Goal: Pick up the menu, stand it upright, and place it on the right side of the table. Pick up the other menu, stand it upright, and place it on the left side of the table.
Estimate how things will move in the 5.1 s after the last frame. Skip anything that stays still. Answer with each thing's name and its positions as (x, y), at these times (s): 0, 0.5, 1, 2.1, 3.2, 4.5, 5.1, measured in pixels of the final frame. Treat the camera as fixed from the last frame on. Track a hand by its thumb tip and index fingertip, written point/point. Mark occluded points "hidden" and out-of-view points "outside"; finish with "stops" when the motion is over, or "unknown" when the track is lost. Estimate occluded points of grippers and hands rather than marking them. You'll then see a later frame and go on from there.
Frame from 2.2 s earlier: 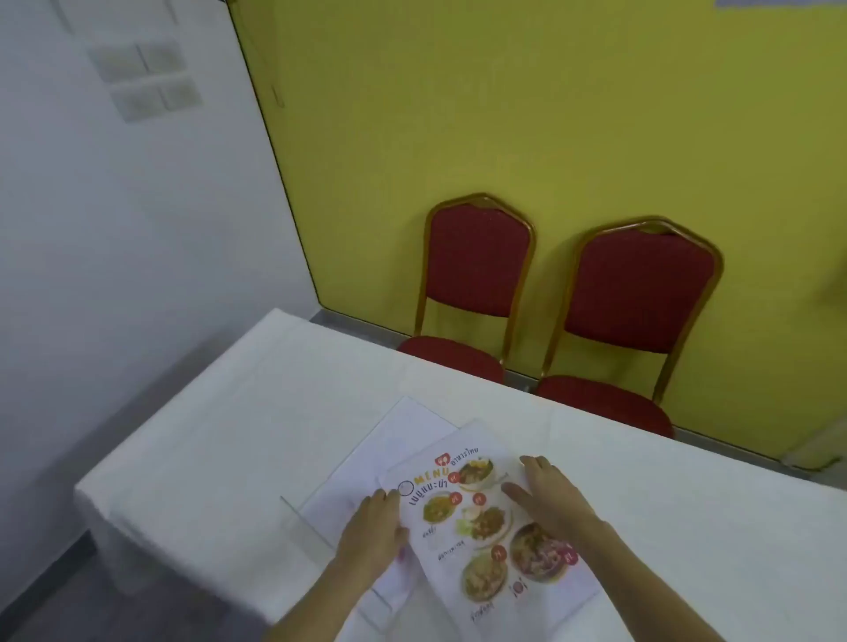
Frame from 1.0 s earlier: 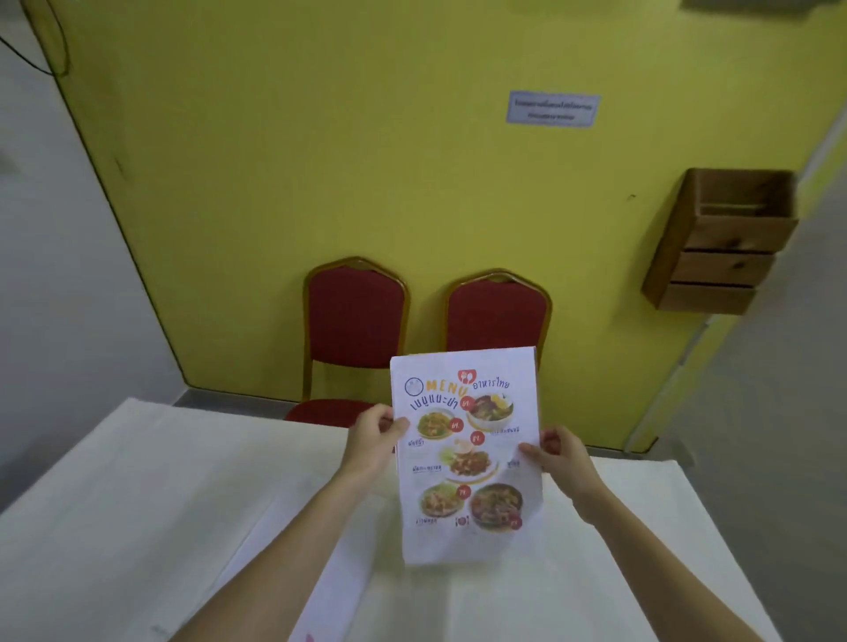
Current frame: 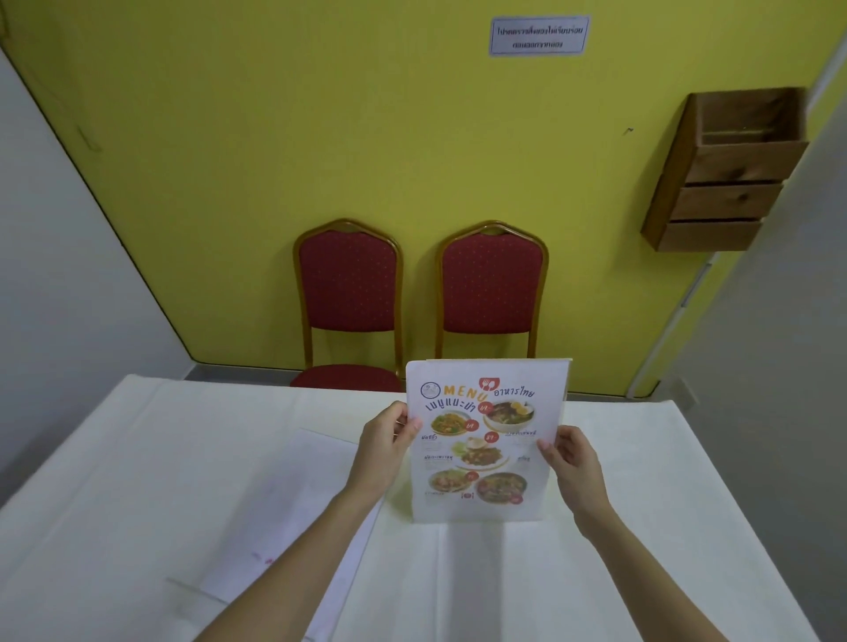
Chinese food menu in acrylic stand: (288, 527) (288, 527) (288, 527) (270, 519) (267, 460) (310, 450) (178, 379)
left hand: (418, 418)/(416, 428) (371, 533)/(370, 540) (280, 540)/(284, 533) (275, 494)/(284, 486) (235, 388)/(258, 393) (229, 401)/(235, 403) (75, 338)/(74, 341)
right hand: (541, 440)/(544, 438) (534, 550)/(537, 551) (384, 563)/(394, 557) (352, 497)/(335, 478) (329, 437)/(330, 441) (365, 416)/(357, 415) (209, 342)/(207, 344)

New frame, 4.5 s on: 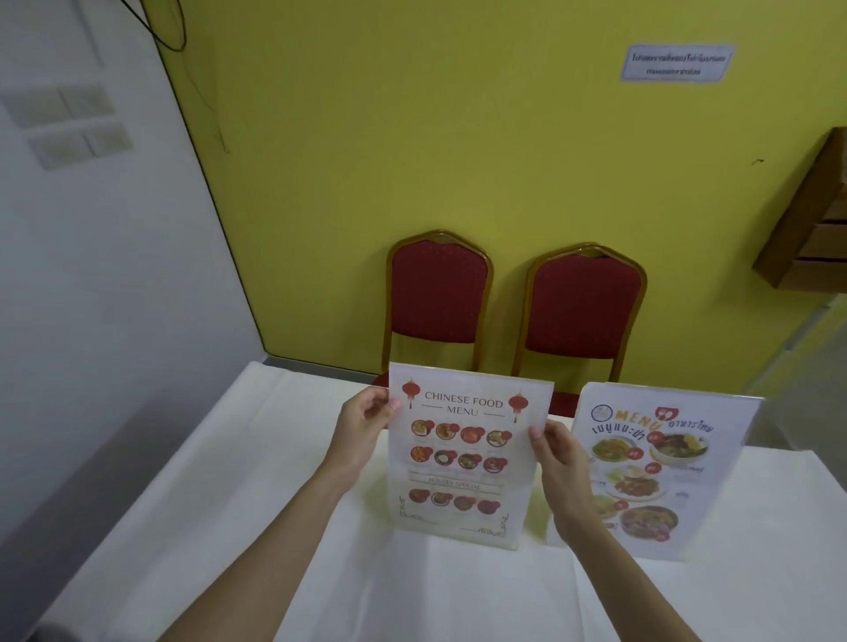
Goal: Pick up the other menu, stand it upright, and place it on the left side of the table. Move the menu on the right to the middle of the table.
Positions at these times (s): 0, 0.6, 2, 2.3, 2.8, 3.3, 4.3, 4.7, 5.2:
Thai food menu in acrylic stand: (644, 474) (644, 474) (644, 474) (644, 474) (644, 474) (644, 474) (644, 474) (630, 476) (623, 459)
Chinese food menu in acrylic stand: (462, 457) (323, 372) (296, 353) (291, 360) stops
left hand: (397, 400)/(402, 403) (251, 325)/(252, 327) (223, 306)/(229, 310) (219, 335)/(220, 344) (303, 438)/(296, 411) (393, 512)/(380, 490) (572, 458)/(559, 451) (589, 447)/(586, 440) (577, 427)/(573, 431)
right hand: (532, 430)/(523, 428) (370, 340)/(366, 342) (317, 324)/(317, 325) (323, 336)/(339, 336) (354, 425)/(382, 409) (450, 516)/(475, 494) (797, 522)/(770, 528) (717, 455)/(713, 446) (713, 449)/(705, 461)

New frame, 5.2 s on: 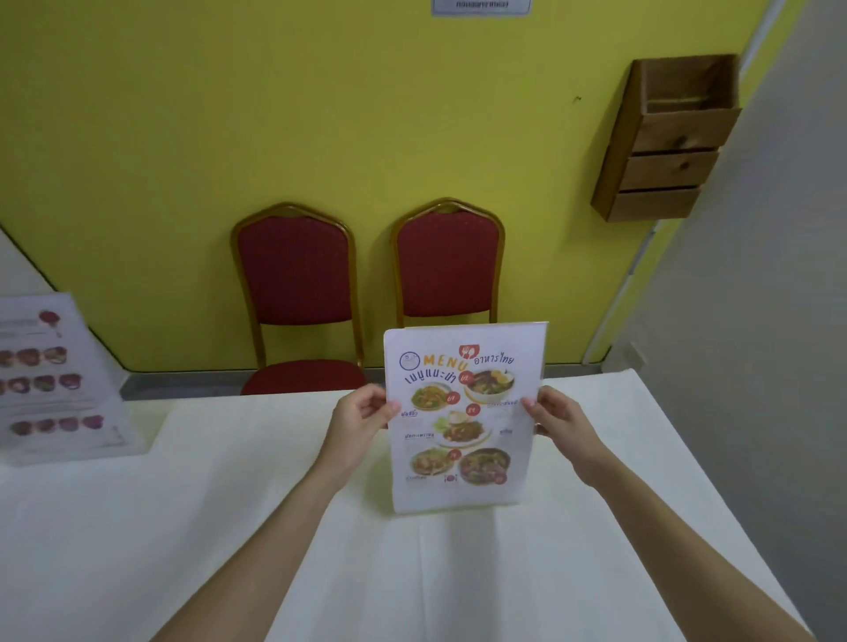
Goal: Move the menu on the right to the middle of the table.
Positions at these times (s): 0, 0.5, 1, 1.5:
Thai food menu in acrylic stand: (462, 421) (543, 359) (585, 353) (576, 347)
left hand: (396, 407)/(394, 411) (491, 342)/(492, 347) (537, 337)/(540, 342) (530, 330)/(533, 334)
right hand: (523, 400)/(522, 411) (606, 337)/(601, 344) (641, 332)/(639, 334) (637, 326)/(632, 330)

